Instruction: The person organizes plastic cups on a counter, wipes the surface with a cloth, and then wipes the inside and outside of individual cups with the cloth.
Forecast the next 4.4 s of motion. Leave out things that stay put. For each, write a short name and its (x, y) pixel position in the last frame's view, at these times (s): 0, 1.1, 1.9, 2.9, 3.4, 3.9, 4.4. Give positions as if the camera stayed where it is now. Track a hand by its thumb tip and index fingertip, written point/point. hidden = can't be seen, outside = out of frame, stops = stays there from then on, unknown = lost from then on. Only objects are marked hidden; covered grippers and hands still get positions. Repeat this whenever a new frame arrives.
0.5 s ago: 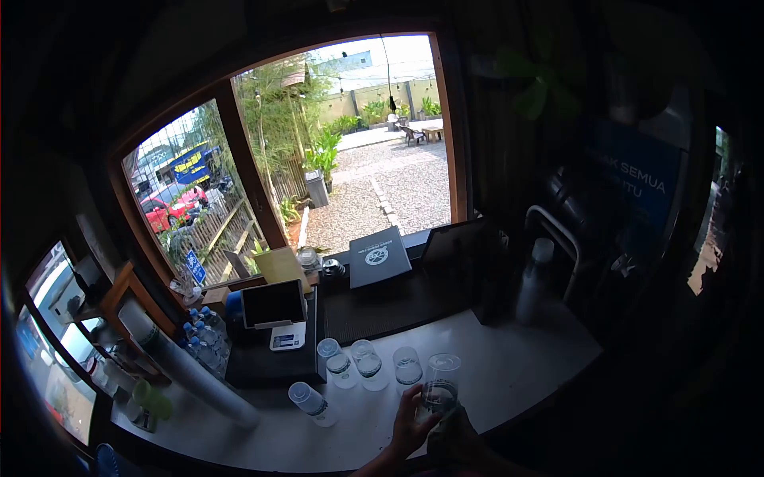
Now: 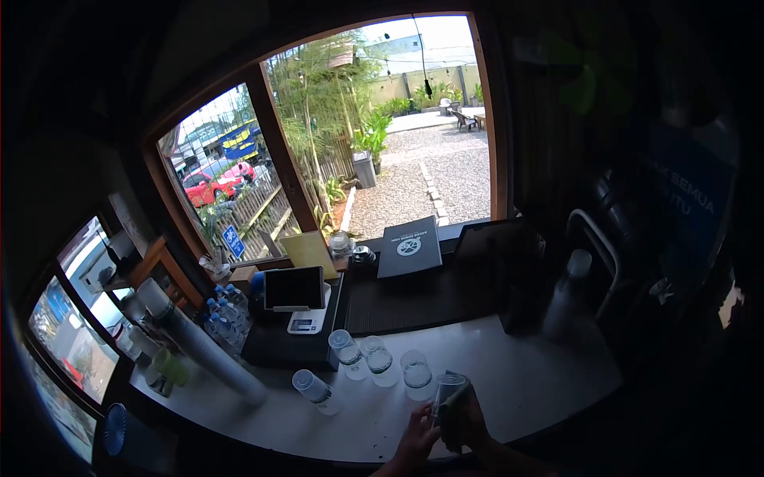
clear plastic cup with green print: (450, 399) (377, 393) stops
clear plastic cup with green print: (158, 303) (158, 303) (106, 262) (446, 390) (462, 400) (449, 403) (456, 418)
green cloth: (455, 414) (467, 412) (420, 449) (455, 424) (474, 405) (464, 420) (478, 435)
left hand: (435, 426)/(431, 408) (357, 419)/(315, 393) (112, 261)/(83, 265) (450, 428)/(435, 394) (456, 428)/(438, 402) (457, 432)/(439, 400) (466, 444)/(450, 407)
right hand: (450, 407)/(440, 392) (485, 411)/(480, 397) (439, 458)/(437, 427) (474, 404)/(460, 389) (470, 403)/(465, 383) (464, 417)/(461, 395) (466, 428)/(461, 408)

